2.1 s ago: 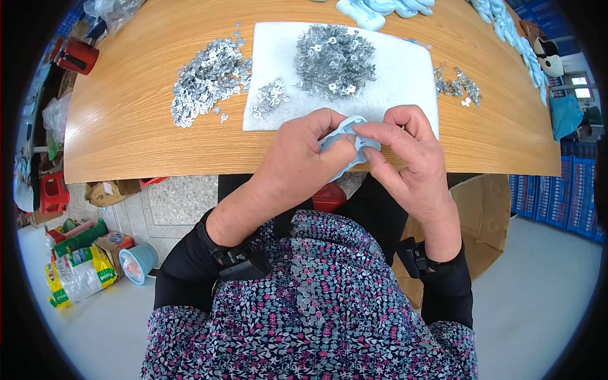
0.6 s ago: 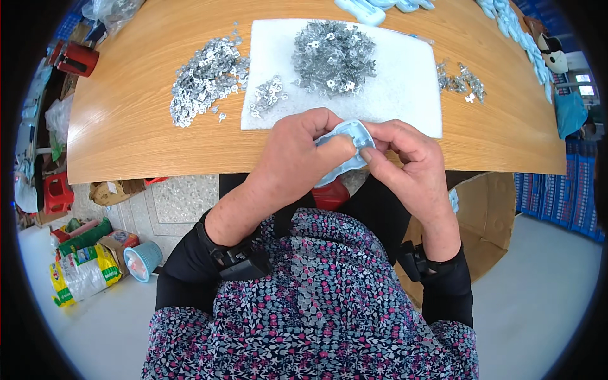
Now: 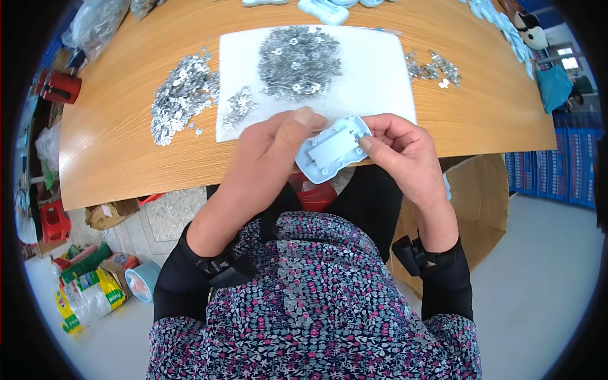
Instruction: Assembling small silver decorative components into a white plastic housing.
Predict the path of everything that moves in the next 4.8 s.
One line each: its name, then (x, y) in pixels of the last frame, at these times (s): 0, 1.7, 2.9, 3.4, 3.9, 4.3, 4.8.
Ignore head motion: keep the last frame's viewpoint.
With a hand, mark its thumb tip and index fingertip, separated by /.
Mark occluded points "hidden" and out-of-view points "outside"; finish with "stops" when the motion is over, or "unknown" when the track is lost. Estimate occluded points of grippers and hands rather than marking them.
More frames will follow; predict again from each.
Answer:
pale blue plastic housing: (323, 10) outside (267, 134) (269, 136) (315, 96) (311, 99) (313, 112)
small silver metal contact: hidden hidden hidden (426, 86) (369, 115) (356, 108) (357, 103)
left hand: (301, 112)/(321, 126) (277, 150)/(289, 156) (268, 117)/(289, 92) (278, 125)/(294, 98) (351, 110)/(351, 82) (346, 107)/(342, 76) (344, 102)/(348, 83)
right hand: (365, 141)/(357, 126) (349, 1)/(359, 1) (423, 90)/(425, 87) (429, 92)/(431, 91) (388, 116)/(386, 111) (363, 126)/(363, 117) (368, 115)/(356, 109)

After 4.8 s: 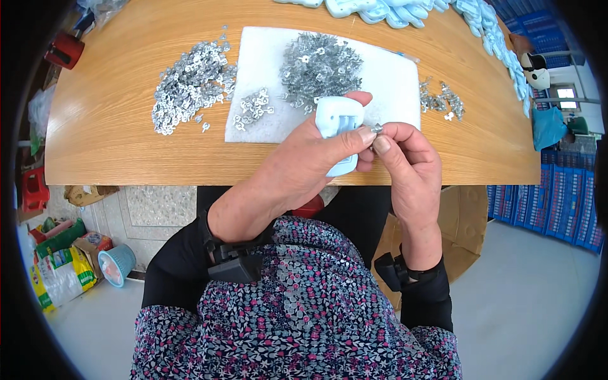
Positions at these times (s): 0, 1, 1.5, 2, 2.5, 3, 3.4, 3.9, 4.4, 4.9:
pale blue plastic housing: (339, 133) (345, 162) (347, 162) (350, 161) (354, 177) (325, 158) (327, 168) (341, 162) (219, 147) (232, 146)
small silver metal contact: (376, 129) (374, 177) (368, 147) hidden hidden hidden hidden hidden hidden hidden
left hand: (367, 127)/(367, 104) (348, 136)/(365, 133) (342, 134)/(364, 129) (344, 135)/(358, 131) (348, 156)/(362, 135) (327, 133)/(359, 133) (336, 143)/(368, 144) (337, 137)/(351, 113) (211, 121)/(235, 95) (228, 121)/(254, 96)
right hand: (385, 142)/(374, 134) (384, 178)/(377, 166) (382, 156)/(382, 154) (383, 148)/(388, 138) (377, 155)/(371, 148) (367, 153)/(366, 131) (362, 151)/(356, 140) (355, 175)/(355, 153) (333, 117)/(331, 111) (331, 128)/(329, 118)

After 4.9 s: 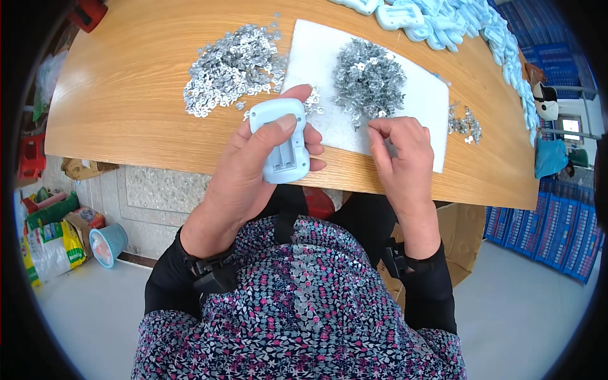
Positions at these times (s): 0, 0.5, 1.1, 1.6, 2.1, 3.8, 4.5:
pale blue plastic housing: (281, 142) (315, 138) (323, 139) (348, 115) (376, 133) (358, 167) (369, 179)
small silver spring contact: (368, 124) (352, 137) (364, 141) (389, 139) (408, 140) (377, 149) hidden
left hand: (288, 115)/(306, 92) (344, 143)/(343, 104) (353, 132)/(354, 104) (329, 84)/(353, 67) (371, 134)/(370, 113) (359, 133)/(377, 135) (370, 159)/(380, 138)
right hand: (372, 136)/(371, 127) (359, 148)/(360, 137) (376, 146)/(370, 142) (401, 138)/(387, 130) (417, 142)/(409, 139) (381, 164)/(388, 145) (391, 160)/(384, 149)

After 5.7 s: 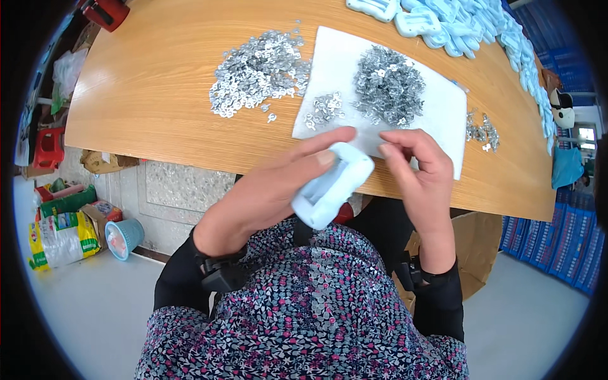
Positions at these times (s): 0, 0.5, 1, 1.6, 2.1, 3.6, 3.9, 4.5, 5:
pale blue plastic housing: (333, 185) (242, 168) (231, 156) (319, 158) (332, 160) (361, 177) (338, 172) (346, 171) (400, 200)
small flat silver contact: (272, 118) (270, 118) (301, 136) (344, 161) (364, 147) hidden hidden hidden hidden
left hand: (337, 144)/(350, 135) (218, 146)/(248, 122) (222, 136)/(238, 108) (339, 157)/(345, 128) (329, 127)/(356, 125) (353, 156)/(375, 123) (344, 141)/(378, 141) (353, 143)/(393, 145) (411, 164)/(432, 202)
right hand: (389, 151)/(385, 140) (285, 121)/(286, 119) (308, 190)/(299, 177) (355, 169)/(356, 164) (374, 160)/(372, 154) (385, 161)/(376, 140) (374, 164)/(370, 139) (409, 160)/(400, 145) (418, 195)/(424, 168)

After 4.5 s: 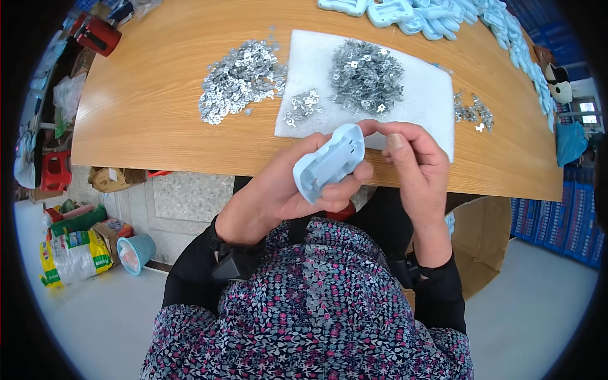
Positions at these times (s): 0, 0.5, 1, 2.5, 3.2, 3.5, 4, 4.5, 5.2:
pale blue plastic housing: (330, 162) (387, 187) (481, 234) hidden hidden hidden hidden hidden hidden
pale blue plastic housing: (389, 12) (389, 12) (392, 11) (358, 159) (367, 156) (373, 156) (375, 143) (376, 157) (378, 163)
small silver metal contact: hidden hidden hidden (455, 118) (434, 132) (436, 132) (404, 148) (401, 141) hidden
left hand: (332, 135)/(374, 132) (394, 149)/(421, 186) (387, 21)/(379, 8) (386, 164)/(388, 140) (384, 129)/(398, 133) (365, 105)/(403, 132) (401, 154)/(404, 127) (374, 113)/(401, 128) (376, 123)/(398, 137)
right hand: (389, 144)/(379, 131) (406, 180)/(409, 153) (494, 239)/(495, 235) (462, 126)/(464, 125) (443, 136)/(446, 130) (440, 137)/(441, 132) (412, 161)/(414, 148) (410, 150)/(412, 146) (404, 157)/(405, 149)

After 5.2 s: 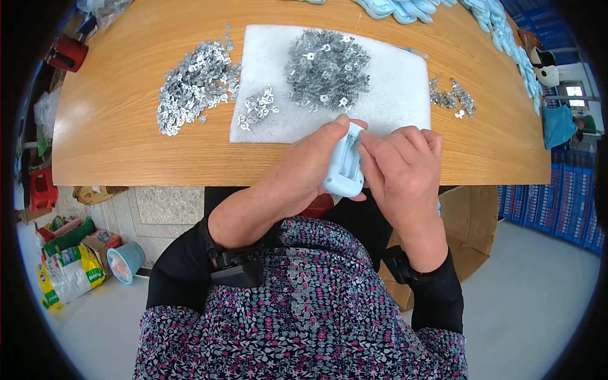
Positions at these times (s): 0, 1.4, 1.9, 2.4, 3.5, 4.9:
pale blue plastic housing: (346, 160) (335, 167) (367, 152) (319, 207) (264, 169) (289, 158)
small silver spring contact: hidden hidden hidden hidden (316, 108) (297, 132)
left hand: (339, 118)/(366, 131) (346, 140)/(381, 147) (346, 129)/(357, 105) (354, 178)/(367, 174) (255, 132)/(299, 130) (269, 111)/(316, 120)
right hand: (371, 153)/(371, 145) (367, 152)/(361, 143) (354, 193)/(389, 154) (352, 197)/(344, 174) (337, 112)/(325, 104) (310, 142)/(307, 132)

